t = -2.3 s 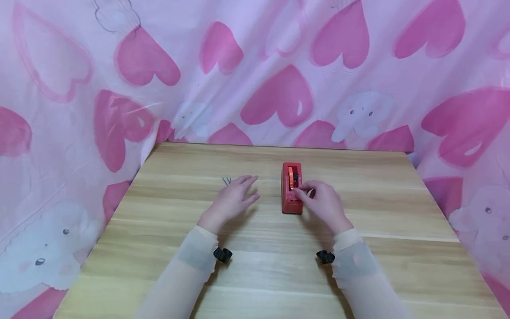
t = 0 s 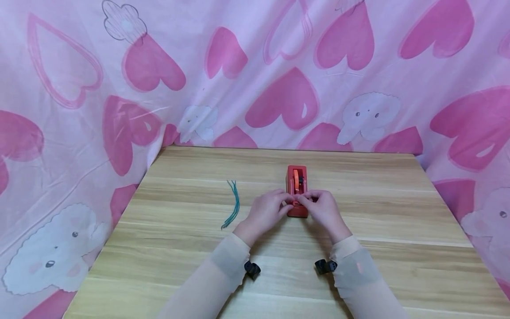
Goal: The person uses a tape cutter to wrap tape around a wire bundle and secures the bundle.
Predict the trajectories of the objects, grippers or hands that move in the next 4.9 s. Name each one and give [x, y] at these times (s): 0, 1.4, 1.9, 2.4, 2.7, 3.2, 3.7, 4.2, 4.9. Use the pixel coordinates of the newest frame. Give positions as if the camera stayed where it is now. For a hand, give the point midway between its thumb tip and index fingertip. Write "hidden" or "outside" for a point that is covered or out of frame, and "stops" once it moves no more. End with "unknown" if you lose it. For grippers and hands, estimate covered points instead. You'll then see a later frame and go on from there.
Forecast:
clear tape strip: [296, 195] [296, 202] [300, 208] stops
left hand: [296, 205] [296, 203] [296, 204] [269, 191] [239, 193] [237, 209] [238, 209] [239, 209] [243, 212]
right hand: [299, 197] [302, 208] [302, 216] stops

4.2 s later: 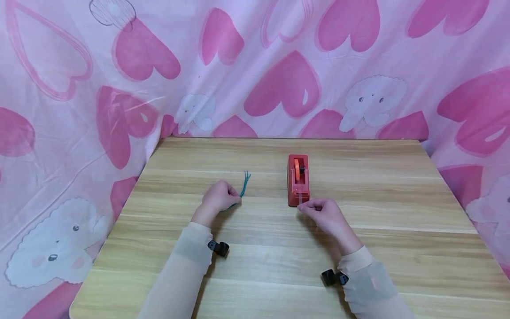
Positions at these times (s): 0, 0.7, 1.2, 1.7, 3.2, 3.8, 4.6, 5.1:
green wire bundle: [241, 196] [243, 199] [246, 203] [260, 213] [298, 199] stops
left hand: [239, 201] [243, 203] [247, 208] [260, 217] [296, 201] stops
right hand: [301, 209] [301, 209] [300, 210] [300, 208] [301, 206] [301, 207] [306, 213] [307, 193]

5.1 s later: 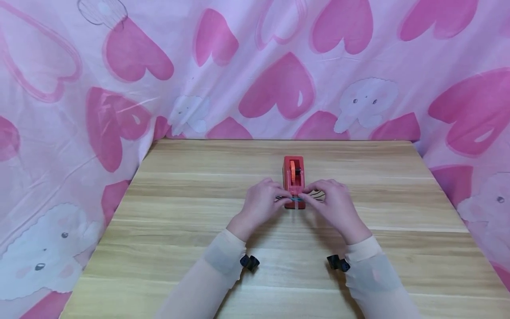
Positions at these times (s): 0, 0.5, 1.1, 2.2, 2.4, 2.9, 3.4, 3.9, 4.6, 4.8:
right hand: [303, 195] [301, 200] [299, 201] stops

